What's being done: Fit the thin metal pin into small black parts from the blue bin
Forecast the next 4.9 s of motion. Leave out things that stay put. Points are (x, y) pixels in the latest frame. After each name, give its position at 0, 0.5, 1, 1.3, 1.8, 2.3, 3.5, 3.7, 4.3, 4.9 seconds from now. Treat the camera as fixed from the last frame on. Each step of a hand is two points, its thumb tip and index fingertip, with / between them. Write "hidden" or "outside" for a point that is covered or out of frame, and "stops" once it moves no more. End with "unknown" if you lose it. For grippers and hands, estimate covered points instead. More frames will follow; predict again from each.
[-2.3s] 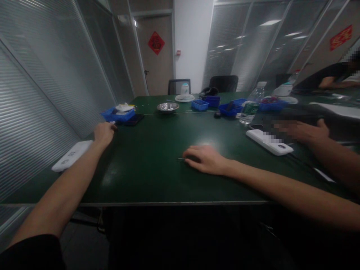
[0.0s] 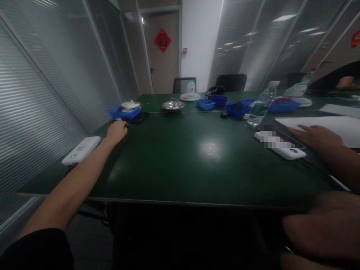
thin metal pin: hidden hidden (199, 209) (197, 131) (191, 127) (185, 137) (182, 142) (182, 140) (187, 136) (187, 136)
small black plastic part: (127, 125) (126, 124) (126, 125) (127, 126) (154, 129) (174, 139) (179, 145) (180, 146) (180, 145) (157, 129)
left hand: (126, 129)/(128, 126) (126, 128)/(128, 125) (128, 128)/(127, 124) (129, 128)/(129, 126) (155, 131)/(157, 128) (175, 142)/(179, 138) (178, 146)/(181, 145) (179, 149)/(183, 142) (180, 147)/(184, 144) (159, 131)/(158, 129)

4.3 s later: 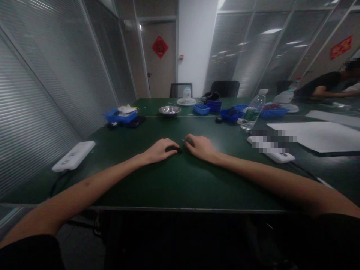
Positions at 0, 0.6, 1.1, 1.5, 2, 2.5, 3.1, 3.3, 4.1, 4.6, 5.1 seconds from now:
thin metal pin: (183, 140) (183, 141) (182, 141) (183, 140) (183, 141) (182, 141) (179, 142) (177, 145) (176, 149) (177, 144) (182, 140)
small black plastic part: (177, 150) (154, 134) (133, 132) (133, 132) (133, 132) (134, 131) (169, 143) (173, 149) (175, 151) (176, 152) (171, 147)
left hand: (176, 152)/(181, 149) (156, 136)/(155, 134) (161, 141)/(165, 137) (176, 149)/(176, 149) (133, 129)/(132, 129) (134, 130)/(132, 130) (167, 144)/(169, 142) (171, 150)/(173, 147) (173, 152)/(175, 149) (174, 153)/(179, 143) (172, 149)/(176, 146)
right hand: (186, 144)/(186, 141) (186, 145)/(186, 142) (186, 145)/(185, 142) (186, 145)/(185, 142) (186, 145)/(185, 142) (186, 145)/(185, 142) (184, 147)/(181, 142) (183, 150)/(180, 145) (182, 154)/(177, 149) (182, 148)/(179, 144) (185, 144)/(184, 141)

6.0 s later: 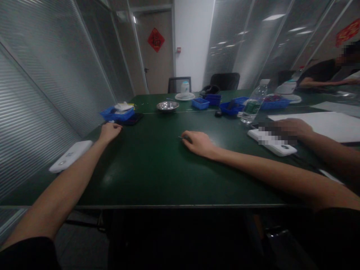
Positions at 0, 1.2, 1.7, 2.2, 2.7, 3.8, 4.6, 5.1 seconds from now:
thin metal pin: (180, 137) (180, 137) (178, 138) (176, 142) (175, 144) (178, 139) stops
small black plastic part: (119, 128) (119, 128) (154, 134) (170, 144) (172, 146) (173, 146) (130, 132) (127, 130)
left hand: (120, 129)/(121, 128) (120, 130)/(120, 126) (154, 136)/(157, 130) (169, 144)/(172, 141) (171, 146)/(173, 144) (172, 149)/(174, 144) (130, 134)/(130, 132) (122, 135)/(120, 135)
right hand: (184, 141)/(183, 138) (184, 142)/(182, 138) (183, 143)/(181, 139) (182, 147)/(178, 143) (181, 148)/(177, 144) (182, 142)/(180, 139) stops

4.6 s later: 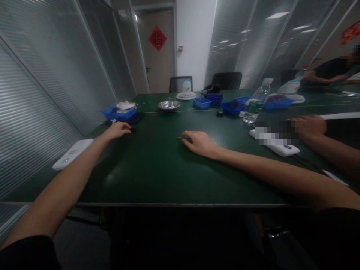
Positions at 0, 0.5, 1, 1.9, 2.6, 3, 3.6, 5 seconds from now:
small black plastic part: (132, 130) (128, 129) (128, 129) (129, 129) (173, 146) (172, 145) (174, 146) (176, 146)
left hand: (131, 133)/(131, 130) (123, 134)/(122, 134) (126, 127)/(125, 126) (130, 130)/(128, 128) (172, 146)/(173, 144) (171, 145)/(172, 143) (173, 146)/(174, 144) (175, 148)/(180, 146)
right hand: (183, 141)/(182, 138) (184, 141)/(182, 138) (183, 142)/(182, 139) (183, 142)/(182, 139) (182, 147)/(179, 144) (183, 147)/(178, 144) (182, 148)/(177, 144) (184, 141)/(184, 137)

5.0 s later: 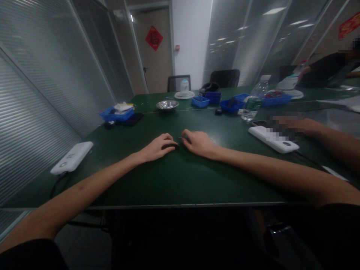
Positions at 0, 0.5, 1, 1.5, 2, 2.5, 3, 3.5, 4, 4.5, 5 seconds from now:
thin metal pin: (180, 137) (180, 138) (179, 137) (180, 138) (179, 138) (180, 137) (176, 142) (177, 143) (175, 145) (175, 143) (174, 141)
small black plastic part: (175, 146) (164, 139) (118, 128) (117, 128) (117, 128) (123, 127) (172, 145) (172, 145) (173, 147) (173, 148) (161, 145)
left hand: (174, 149)/(179, 146) (164, 140)/(165, 137) (119, 130)/(119, 128) (117, 129)/(117, 127) (118, 129)/(118, 128) (129, 129)/(130, 127) (172, 147)/(176, 139) (171, 147)/(172, 143) (171, 148)/(174, 145) (173, 150)/(175, 147) (158, 146)/(163, 144)
right hand: (183, 141)/(183, 137) (183, 141)/(183, 137) (183, 141)/(183, 138) (183, 141)/(183, 139) (183, 141)/(183, 139) (183, 142)/(183, 139) (181, 146)/(179, 142) (182, 147)/(181, 144) (181, 149)/(179, 146) (179, 150)/(175, 146) (180, 145)/(176, 141)

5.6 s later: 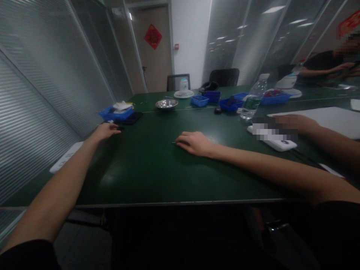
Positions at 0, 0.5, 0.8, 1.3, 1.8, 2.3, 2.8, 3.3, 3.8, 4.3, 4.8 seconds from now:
small black plastic part: (120, 128) (120, 128) (120, 128) (120, 129) (121, 129) (127, 127) (151, 133) (169, 143) (171, 146) (173, 147) (171, 143)
left hand: (120, 132)/(118, 130) (114, 129)/(112, 127) (119, 126)/(117, 123) (122, 128)/(120, 127) (122, 129)/(121, 127) (129, 128)/(128, 128) (151, 133)/(151, 133) (167, 144)/(170, 142) (169, 146)/(173, 144) (171, 150)/(176, 141) (171, 146)/(172, 143)

